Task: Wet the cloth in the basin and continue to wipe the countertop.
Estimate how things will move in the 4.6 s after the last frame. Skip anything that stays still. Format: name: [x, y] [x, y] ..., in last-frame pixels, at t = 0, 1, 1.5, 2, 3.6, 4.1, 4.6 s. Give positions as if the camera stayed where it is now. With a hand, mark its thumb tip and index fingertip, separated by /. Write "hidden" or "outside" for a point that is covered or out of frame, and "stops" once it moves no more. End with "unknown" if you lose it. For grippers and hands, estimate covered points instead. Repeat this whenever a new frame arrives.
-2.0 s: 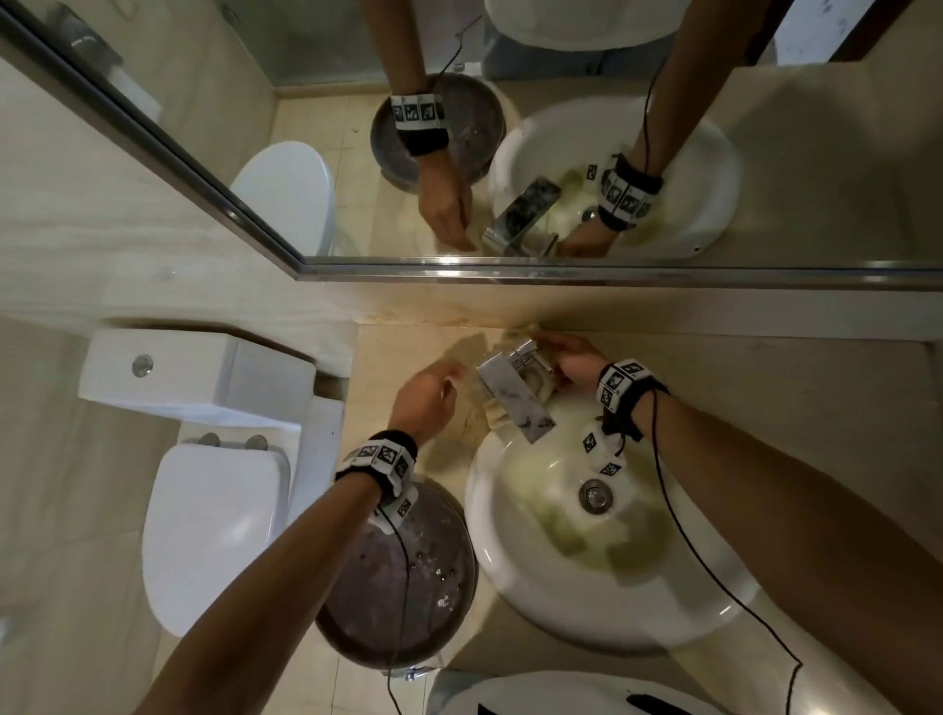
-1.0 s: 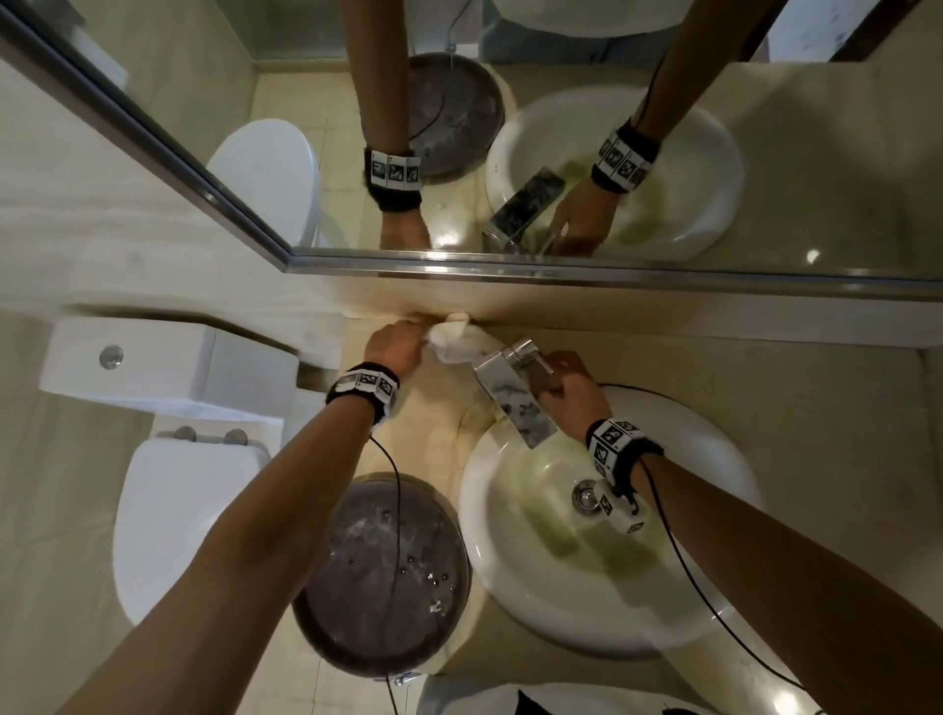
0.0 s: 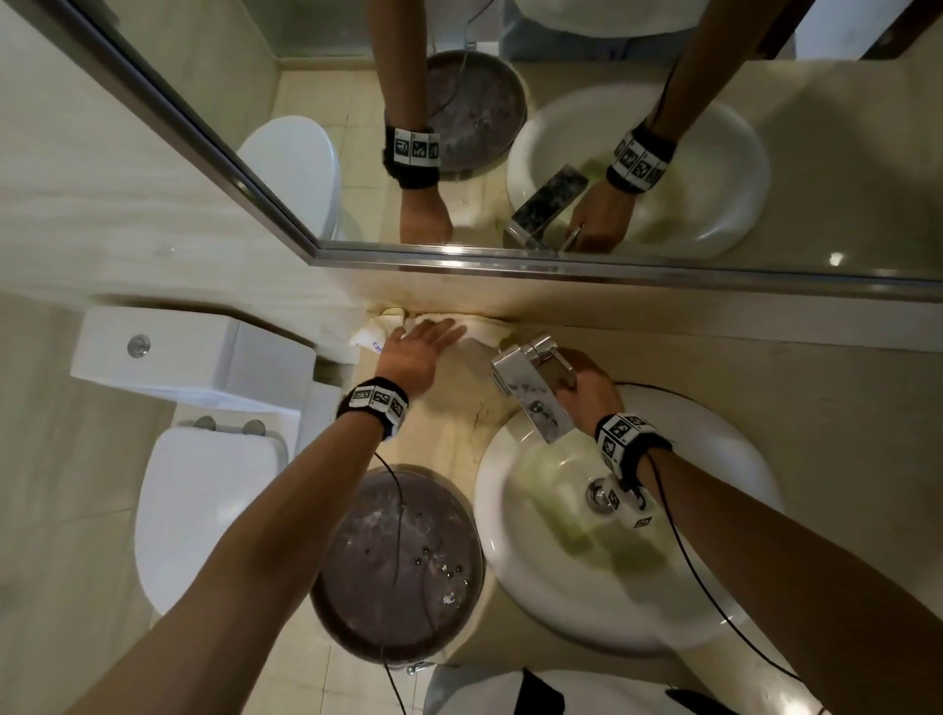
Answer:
white cloth with yellow stains: [439, 333] [483, 423] [638, 522] [809, 544] [867, 434] [843, 405] [766, 404]
left hand: [421, 356]/[464, 323] [464, 427]/[474, 416] [627, 530]/[645, 522] [781, 586]/[785, 528] [803, 464]/[841, 423] [781, 430]/[813, 390] [739, 434]/[749, 386]
right hand: [561, 387]/[557, 371] [582, 449]/[576, 434] [633, 525]/[629, 517] [858, 528]/[846, 516] [872, 427]/outside [854, 399]/[937, 349] [781, 424]/[781, 377]

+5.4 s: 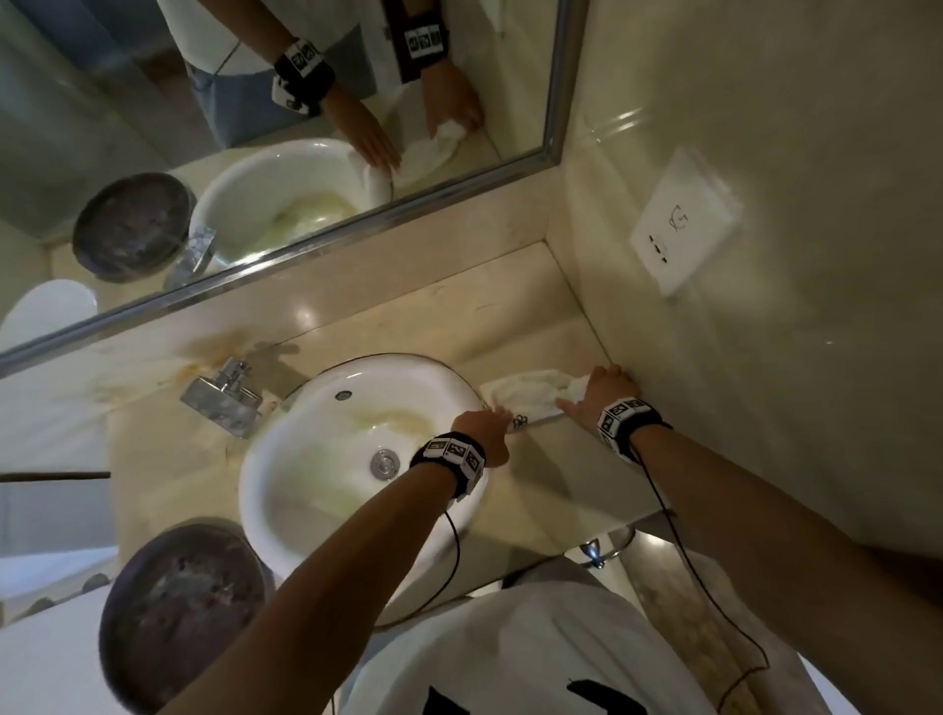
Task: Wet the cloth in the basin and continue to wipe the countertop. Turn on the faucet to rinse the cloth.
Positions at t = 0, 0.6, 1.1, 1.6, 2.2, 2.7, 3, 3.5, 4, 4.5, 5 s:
white cloth with yellow stains: [535, 398] [532, 470] [432, 483] [340, 498] [310, 472] [331, 469] [320, 466] [319, 473] [345, 487] [358, 459] [351, 464]
chrome faucet lever: [220, 407] [220, 407] [220, 407] [220, 407] [220, 407] [212, 389] [216, 390] [206, 394] [223, 405] stops
left hand: [495, 445]/[508, 410] [486, 514]/[494, 502] [420, 524]/[432, 504] [300, 488]/[301, 493] [261, 432]/[273, 422] [252, 414]/[244, 388] [255, 414]/[256, 379] [222, 410]/[216, 399] [297, 494]/[295, 475] [357, 494]/[348, 461] [326, 483]/[315, 467]
right hand: [555, 402]/[601, 373] [550, 466]/[579, 455] [412, 466]/[436, 464] [379, 451]/[369, 457] [332, 461]/[333, 455] [308, 434]/[310, 431] [298, 437]/[295, 433] [302, 441]/[303, 434] [362, 485]/[374, 453] [356, 442]/[361, 421] [361, 431]/[357, 411]

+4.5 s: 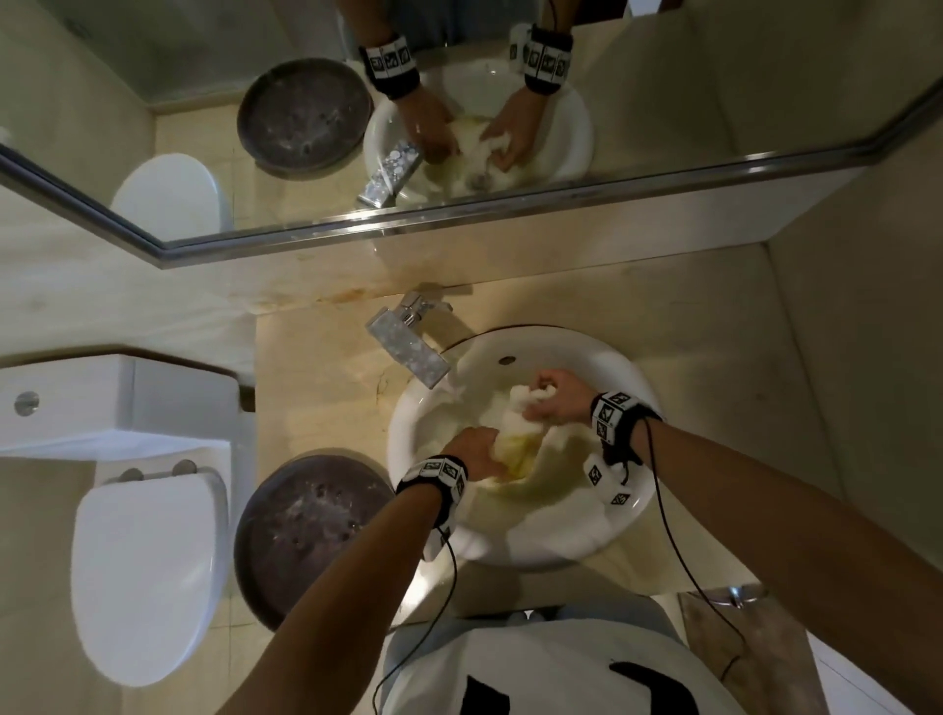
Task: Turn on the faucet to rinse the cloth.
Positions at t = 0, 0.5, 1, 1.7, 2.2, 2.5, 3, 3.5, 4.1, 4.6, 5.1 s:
white cloth with yellow stains: [519, 435] [515, 439] [520, 466] [517, 464] [526, 449] [522, 443] [519, 450] [526, 436] [523, 444] stops
left hand: [511, 470]/[496, 431] [491, 454]/[471, 430] [482, 478]/[483, 452] [474, 444]/[476, 423] [502, 460]/[517, 425] [511, 491]/[521, 473] [527, 487]/[507, 468] [499, 451]/[514, 435] [500, 450]/[514, 431] [482, 471]/[487, 457] [484, 484]/[492, 472]
right hand: [526, 419]/[534, 397] [531, 408]/[529, 385] [548, 462]/[553, 444] [577, 456]/[574, 441] [545, 453]/[526, 415] [558, 482]/[555, 465] [550, 491]/[550, 466] [560, 435]/[541, 407] [528, 461]/[516, 414] [532, 474]/[516, 415] [552, 464]/[522, 416]

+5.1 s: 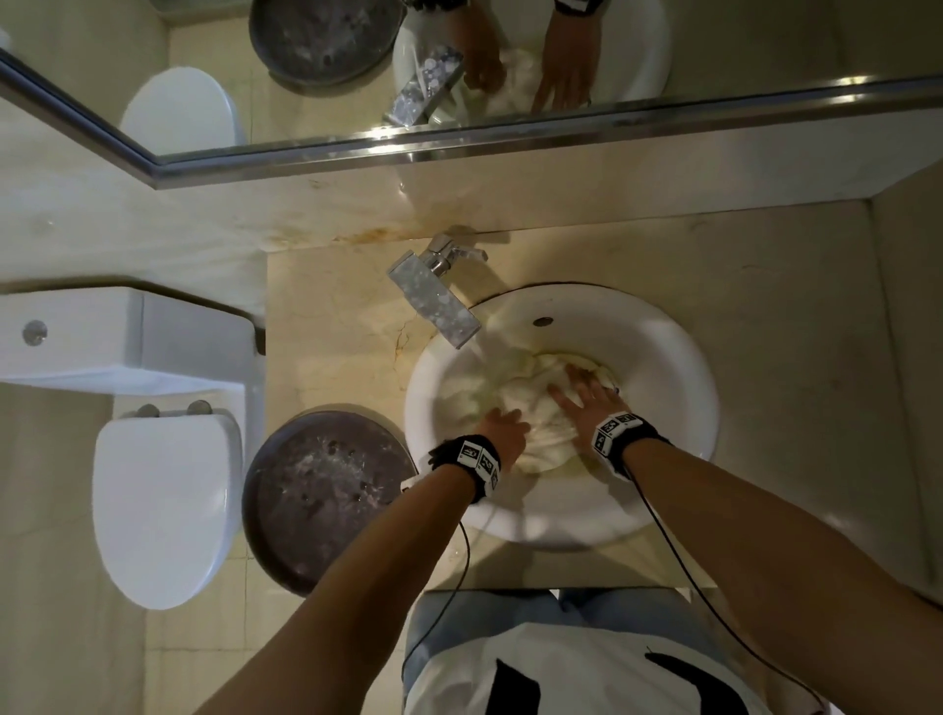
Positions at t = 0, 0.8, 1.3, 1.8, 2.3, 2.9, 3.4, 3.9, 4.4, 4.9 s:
white cloth with yellow stains: [545, 416] [547, 410] [543, 418] [551, 414] [551, 433] [554, 412] [554, 443] [547, 434] [551, 434] [546, 420]
left hand: [506, 453]/[515, 441] [526, 427]/[542, 377] [520, 425]/[530, 409] [521, 428]/[546, 389] [526, 425]/[522, 411] [515, 364]/[524, 340] [515, 451]/[513, 449] [535, 425]/[537, 389] [527, 412]/[523, 393] [511, 425]/[505, 400]
right hand: [582, 437]/[553, 383] [563, 434]/[553, 385] [567, 425]/[568, 404] [573, 415]/[563, 404] [582, 408]/[573, 400] [586, 358]/[586, 348] [599, 448]/[588, 430] [568, 415]/[556, 377] [576, 412]/[582, 394] [602, 420]/[582, 397]

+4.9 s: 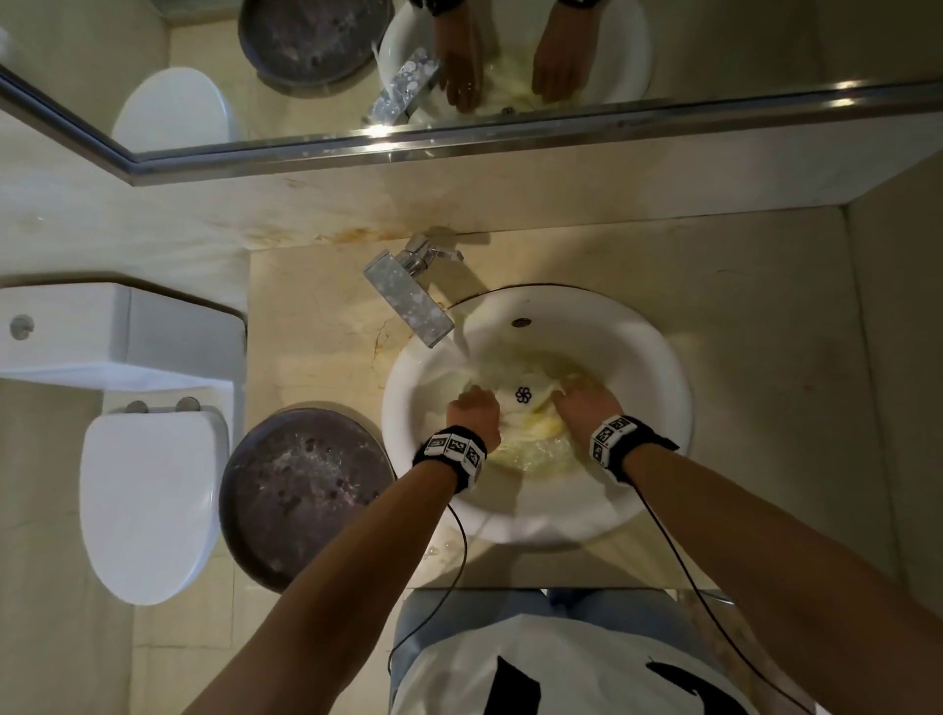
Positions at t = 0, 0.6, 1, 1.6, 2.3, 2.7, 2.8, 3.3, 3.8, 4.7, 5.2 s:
left hand: [490, 424]/[484, 400] [501, 422]/[495, 394] [492, 420]/[489, 386] [507, 417]/[518, 391] [499, 410]/[495, 393] [487, 429]/[502, 377] [479, 424]/[482, 381] [506, 431]/[484, 381] [524, 427]/[501, 394] [528, 461]/[527, 392] [520, 442]/[517, 407]
right hand: [580, 421]/[561, 398] [562, 421]/[549, 394] [563, 426]/[550, 410] [566, 430]/[558, 401] [565, 410]/[561, 387] [564, 409]/[555, 378] [570, 411]/[566, 375] [531, 401]/[546, 393] [542, 414]/[530, 376] [534, 425]/[542, 380] [529, 408]/[522, 386]

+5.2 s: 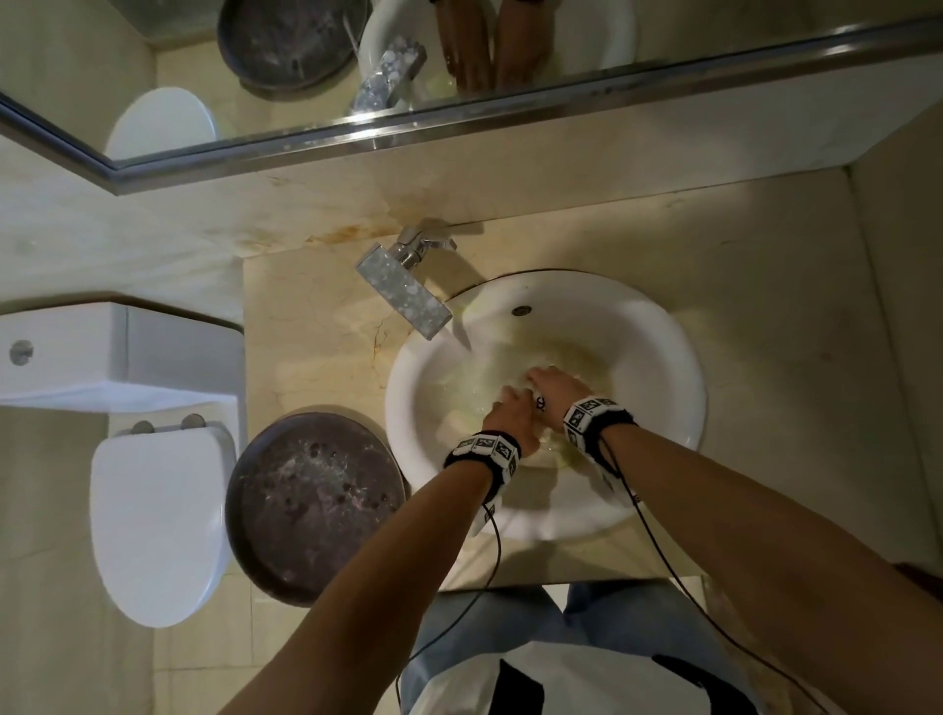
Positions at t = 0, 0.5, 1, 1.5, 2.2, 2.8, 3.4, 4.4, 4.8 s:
left hand: [529, 435]/[524, 399] [513, 451]/[533, 387] [510, 445]/[530, 412] [507, 449]/[521, 431] [502, 425]/[514, 401] [506, 434]/[525, 406] [508, 426]/[512, 416] [505, 411]/[502, 406] [519, 410]/[525, 395]
right hand: [536, 399]/[527, 377] [552, 417]/[532, 400] [593, 457]/[532, 398] [575, 434]/[539, 405] [565, 421]/[524, 375] [562, 410]/[529, 387] [563, 403]/[552, 394] [561, 408]/[543, 385] [538, 417]/[539, 375]

